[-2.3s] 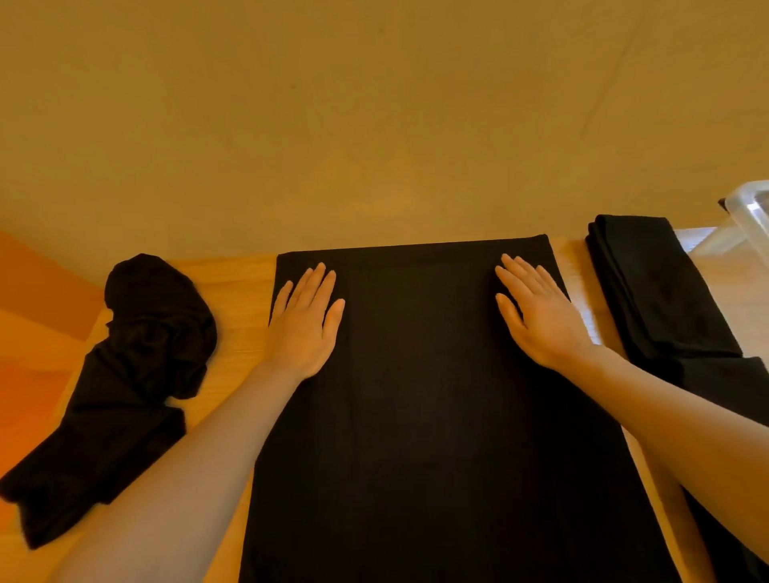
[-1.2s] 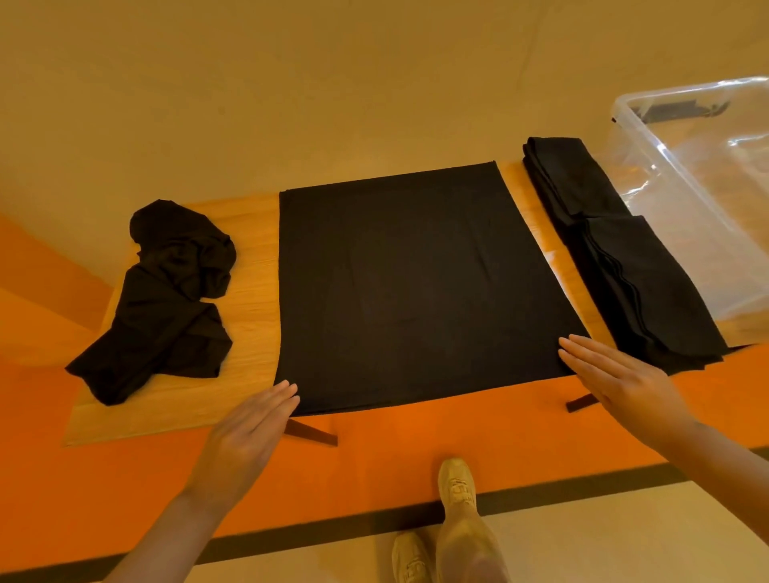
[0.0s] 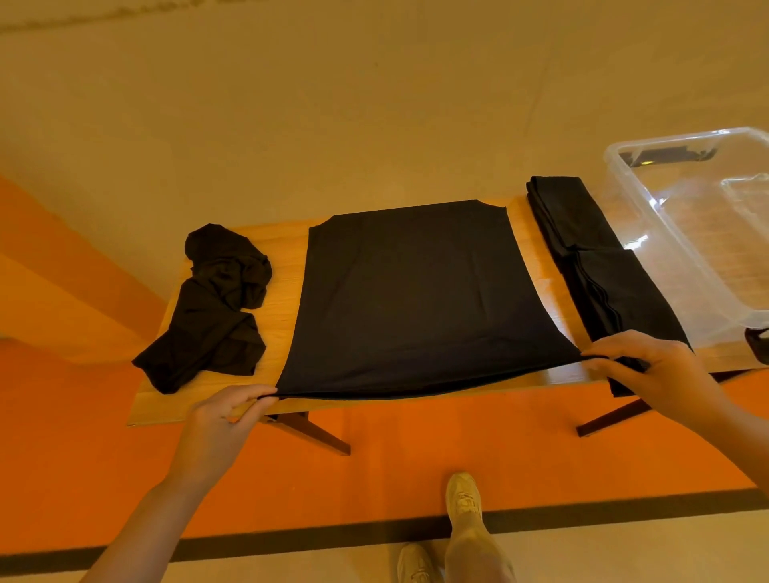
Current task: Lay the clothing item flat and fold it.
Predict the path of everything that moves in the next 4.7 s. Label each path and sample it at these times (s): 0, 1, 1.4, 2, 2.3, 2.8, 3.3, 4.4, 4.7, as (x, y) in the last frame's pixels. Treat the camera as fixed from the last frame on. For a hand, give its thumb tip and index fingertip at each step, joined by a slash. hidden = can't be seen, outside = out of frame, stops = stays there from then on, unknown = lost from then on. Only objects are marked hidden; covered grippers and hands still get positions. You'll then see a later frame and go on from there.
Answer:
black sleeveless top: (418, 303) (410, 263) (413, 263) (414, 271) (417, 306) (421, 324) (431, 331) stops
left hand: (272, 408)/(279, 386) (300, 204)/(299, 208) (319, 211)/(308, 205) (351, 288)/(328, 265) (352, 343)/(324, 313) (372, 309)/(353, 281) (376, 308)/(353, 279) (392, 235)/(372, 215) (347, 289)/(343, 277)
right hand: (603, 357)/(582, 346) (503, 183)/(500, 186) (484, 190)/(489, 180) (478, 270)/(479, 245) (491, 320)/(491, 289) (465, 299)/(467, 270) (475, 297)/(481, 269) (456, 230)/(464, 212) (518, 289)/(511, 272)

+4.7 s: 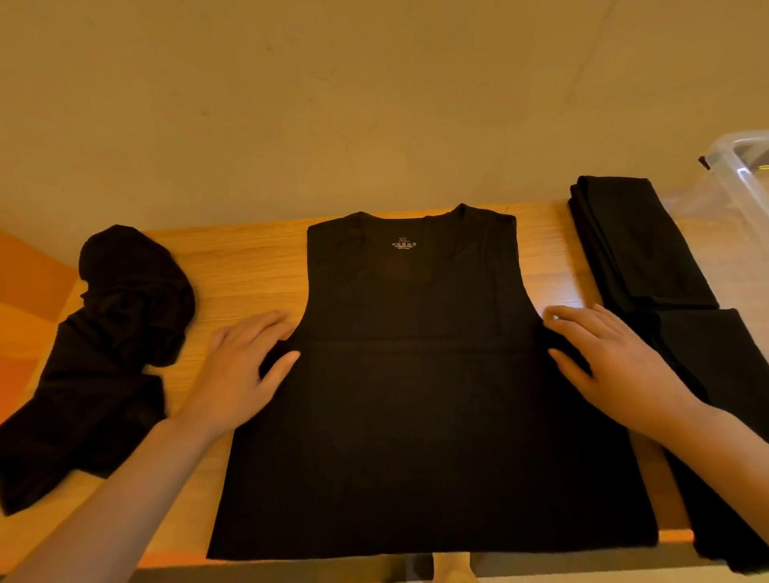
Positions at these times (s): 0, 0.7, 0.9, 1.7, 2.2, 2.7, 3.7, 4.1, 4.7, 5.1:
black sleeveless top: (423, 397) (421, 395) (422, 397) (429, 360) (423, 335) (421, 341) (416, 378) (416, 363) (407, 374) (414, 392)
left hand: (298, 352)/(297, 323) (260, 360)/(256, 352) (257, 356)/(257, 345) (220, 229)/(221, 227) (287, 204)/(282, 207) (370, 276)/(351, 235) (352, 297)/(334, 255) (356, 306)/(340, 260) (322, 470)/(302, 405) (280, 537)/(259, 452)
right hand: (554, 360)/(544, 328) (587, 358)/(581, 348) (586, 365)/(572, 350) (637, 223)/(632, 222) (543, 198)/(548, 187) (464, 263)/(466, 227) (472, 279)/(487, 238) (496, 288)/(506, 243) (498, 455)/(499, 392) (522, 546)/(529, 454)

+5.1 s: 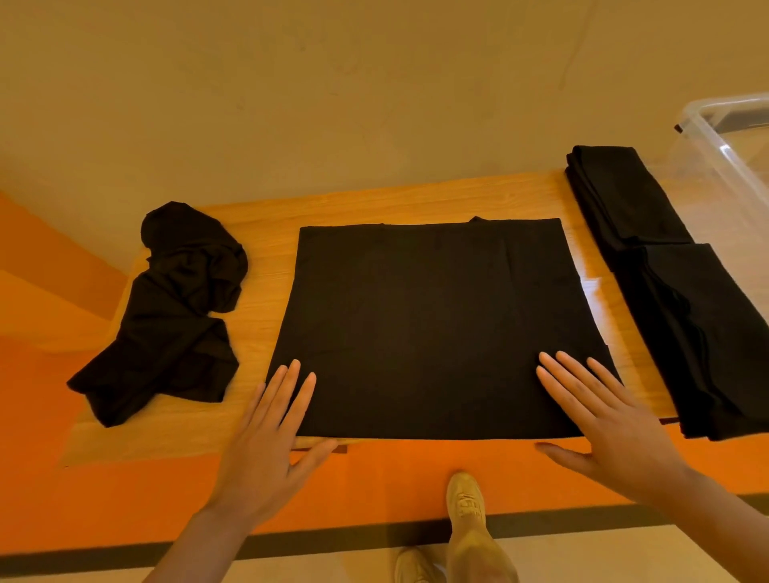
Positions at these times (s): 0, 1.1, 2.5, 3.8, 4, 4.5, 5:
black sleeveless top: (439, 331) (446, 340) (463, 259) (476, 229) (471, 230) (467, 234) (454, 256)
left hand: (336, 437)/(313, 374) (245, 420)/(251, 402) (350, 191)/(348, 196) (494, 253)/(487, 239) (490, 250)/(483, 244) (457, 252)/(472, 231) (444, 232)/(436, 225)
right hand: (538, 435)/(541, 368) (686, 435)/(643, 401) (570, 196)/(569, 209) (500, 237)/(479, 245) (493, 243)/(470, 253) (486, 250)/(474, 257) (485, 249)/(485, 240)

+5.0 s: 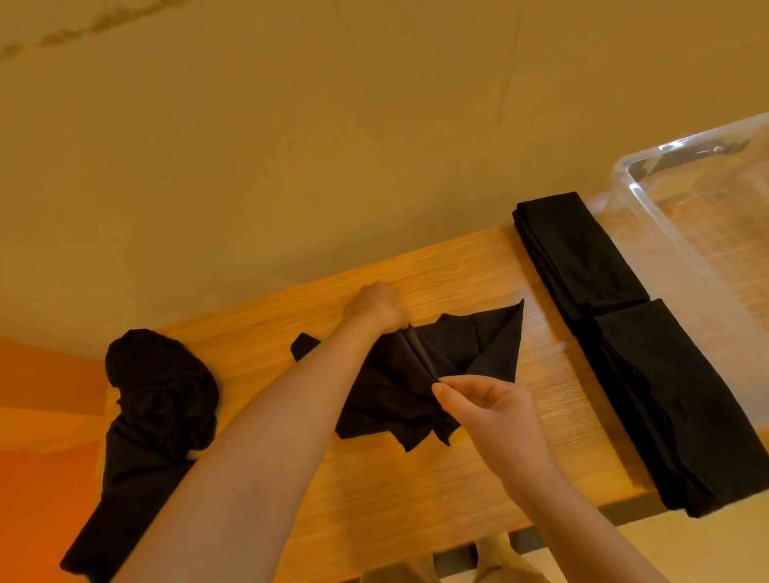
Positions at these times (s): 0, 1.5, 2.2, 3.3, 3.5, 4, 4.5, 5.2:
black sleeveless top: (415, 367) (417, 146) (359, 197) (402, 388) (398, 393) (410, 394) (426, 417) (428, 409)
left hand: (405, 322)/(396, 312) outside (190, 95)/(185, 111) (359, 527)/(362, 505) (368, 464)/(366, 441) (413, 433)/(387, 394) (399, 384)/(382, 356) (387, 344)/(366, 312)
right hand: (437, 388)/(436, 379) outside (464, 0)/(456, 15) (514, 470)/(499, 455) (457, 430)/(446, 401) (428, 426)/(436, 373) (422, 385)/(424, 340) (420, 327)/(424, 285)

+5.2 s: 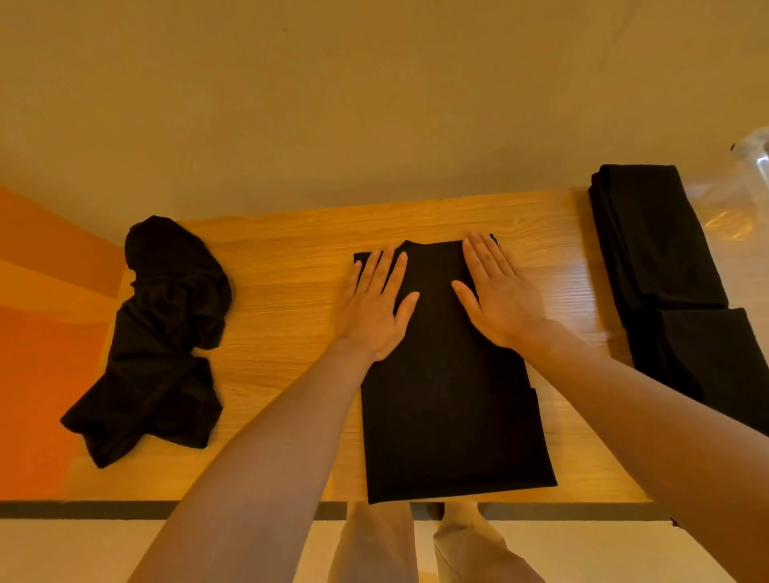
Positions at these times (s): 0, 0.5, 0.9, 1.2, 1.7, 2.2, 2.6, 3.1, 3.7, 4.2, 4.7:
black sleeveless top: (442, 367) (442, 367) (442, 367) (443, 378) (453, 405) (445, 371) (444, 366) (441, 363) (441, 363) (449, 364) (448, 362)
left hand: (414, 291)/(399, 252) (406, 466)/(403, 416) (380, 515)/(406, 462) (387, 507)/(403, 478) (383, 510)/(389, 500) (372, 396)/(374, 396) (368, 380)/(368, 379) (429, 409)/(423, 373) (427, 416)/(403, 365) (384, 290)/(381, 270) (377, 294)/(368, 291)
right hand: (456, 279)/(469, 237) (495, 446)/(491, 392) (521, 511)/(501, 449) (536, 500)/(504, 465) (569, 536)/(538, 495) (515, 364)/(514, 357) (517, 357)/(517, 353) (461, 418)/(462, 376) (478, 415)/(506, 363) (485, 281)/(475, 259) (488, 280)/(494, 269)

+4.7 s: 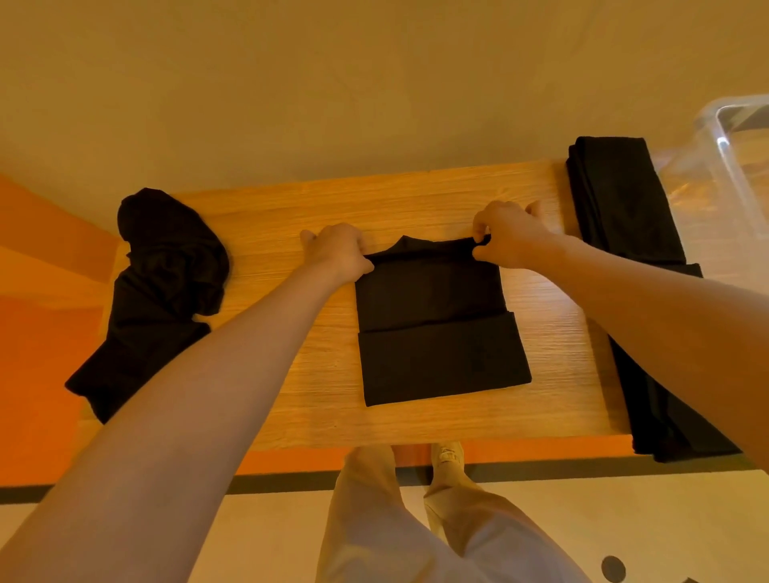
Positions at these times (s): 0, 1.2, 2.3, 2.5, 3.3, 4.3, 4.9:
black sleeveless top: (437, 321) (445, 368) (446, 365) (460, 333) (650, 186) (648, 200) (648, 200)
left hand: (371, 259)/(362, 256) (405, 387)/(408, 375) (388, 344)/(383, 337) (402, 307)/(400, 301) (641, 116)/(646, 97) (629, 200)/(646, 176) (416, 224)/(408, 206)
right hand: (474, 245)/(479, 235) (497, 371)/(485, 344) (497, 344)/(504, 333) (522, 328)/(536, 328) (687, 230)/(703, 247) (613, 247)/(650, 241) (468, 240)/(478, 202)

